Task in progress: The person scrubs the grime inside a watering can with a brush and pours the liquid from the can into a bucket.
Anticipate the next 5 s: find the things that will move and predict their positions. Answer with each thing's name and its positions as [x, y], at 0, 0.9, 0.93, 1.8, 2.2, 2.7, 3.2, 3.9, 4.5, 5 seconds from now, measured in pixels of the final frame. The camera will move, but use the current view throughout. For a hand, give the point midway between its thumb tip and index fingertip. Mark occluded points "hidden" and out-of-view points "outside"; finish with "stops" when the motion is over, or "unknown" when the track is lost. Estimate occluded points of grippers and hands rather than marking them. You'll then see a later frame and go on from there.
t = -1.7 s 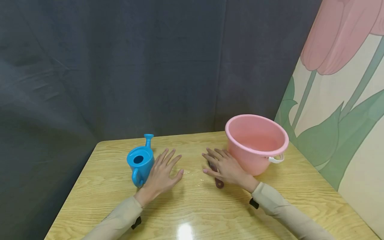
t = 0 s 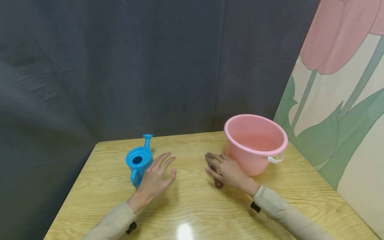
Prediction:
left hand: [180, 163] [175, 164] [175, 164] [165, 166] [158, 166] [150, 167] [144, 169] [140, 171] stops
right hand: [210, 164] [212, 167] [212, 167] [213, 170] [219, 174] [221, 176] [222, 177] [225, 180] [224, 181] [225, 176]

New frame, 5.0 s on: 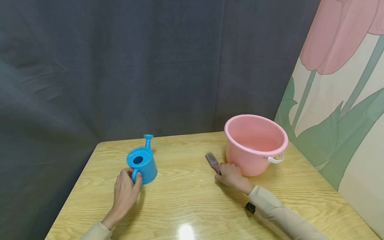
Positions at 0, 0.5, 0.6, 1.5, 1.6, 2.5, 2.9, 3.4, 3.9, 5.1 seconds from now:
blue watering can: [142, 165] [142, 164] [142, 164] [142, 165] [142, 165] [143, 163] [143, 163] [144, 163] [147, 161] [162, 158]
maroon scrub brush: [217, 169] [218, 165] [218, 165] [218, 165] [218, 165] [218, 164] [218, 164] [218, 164] [215, 161] [213, 160]
left hand: [140, 172] [141, 172] [141, 172] [142, 174] [142, 175] [137, 170] [138, 169] [140, 169] [142, 166] [156, 161]
right hand: [225, 176] [224, 171] [225, 171] [225, 169] [225, 170] [225, 169] [225, 169] [224, 169] [219, 164] [220, 163]

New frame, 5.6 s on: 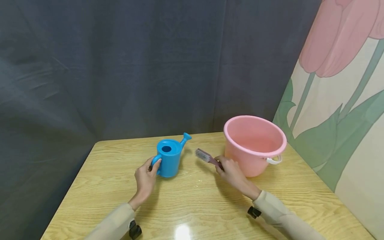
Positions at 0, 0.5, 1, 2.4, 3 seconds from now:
blue watering can: [169, 157] [175, 158] [178, 158] [183, 158] [184, 158]
maroon scrub brush: [212, 161] [212, 159] [210, 156] [202, 153] [202, 151]
left hand: [164, 159] [169, 159] [173, 159] [180, 161] [181, 162]
right hand: [220, 164] [220, 162] [217, 160] [208, 153] [211, 150]

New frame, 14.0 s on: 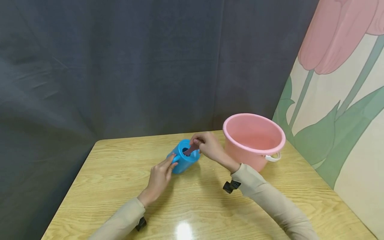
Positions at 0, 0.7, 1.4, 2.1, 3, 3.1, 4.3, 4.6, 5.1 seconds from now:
right hand: [197, 143] [194, 145] [190, 147] [193, 148] [192, 150] [192, 149] [195, 144] [192, 149] [196, 143]

